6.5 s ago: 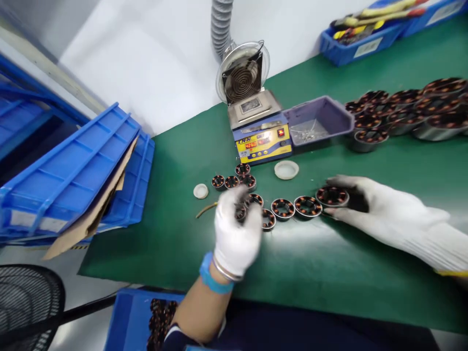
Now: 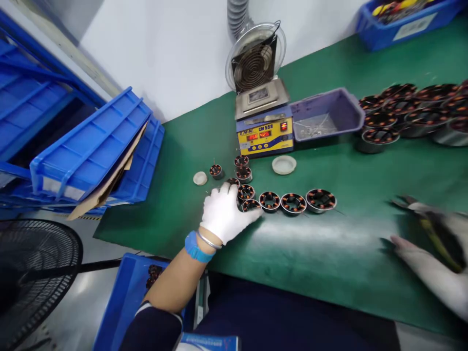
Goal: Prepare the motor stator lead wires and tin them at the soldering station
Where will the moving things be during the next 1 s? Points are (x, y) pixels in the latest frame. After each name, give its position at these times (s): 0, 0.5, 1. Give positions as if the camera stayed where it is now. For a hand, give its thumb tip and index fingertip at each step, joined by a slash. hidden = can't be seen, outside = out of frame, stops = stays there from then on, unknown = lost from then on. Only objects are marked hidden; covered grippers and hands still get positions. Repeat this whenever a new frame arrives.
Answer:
left hand: (257, 210)/(236, 190) (251, 204)/(238, 186) (245, 207)/(240, 190)

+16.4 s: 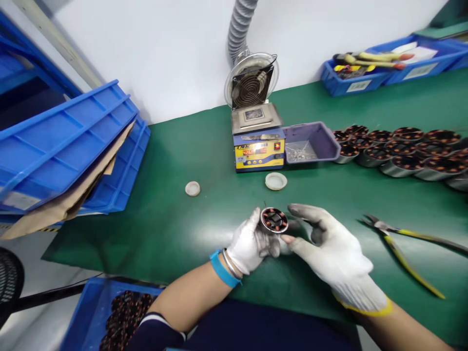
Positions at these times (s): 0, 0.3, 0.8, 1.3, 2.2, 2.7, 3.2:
copper-wound motor stator: (273, 224) (268, 213) (284, 227) (290, 246) (304, 249) (301, 204) (298, 170)
left hand: (263, 205)/(280, 223) (266, 216)/(258, 208) (274, 227)/(286, 215) (256, 206)/(262, 207) (245, 198)/(242, 217) (272, 209)/(267, 222) (274, 213)/(271, 224)

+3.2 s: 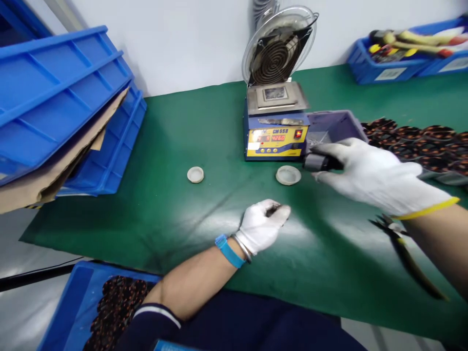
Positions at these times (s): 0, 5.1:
copper-wound motor stator: (317, 162) (254, 197)
left hand: (288, 207)/(282, 219) (290, 205)/(305, 247)
right hand: (310, 168)/(314, 147) (314, 259)/(300, 220)

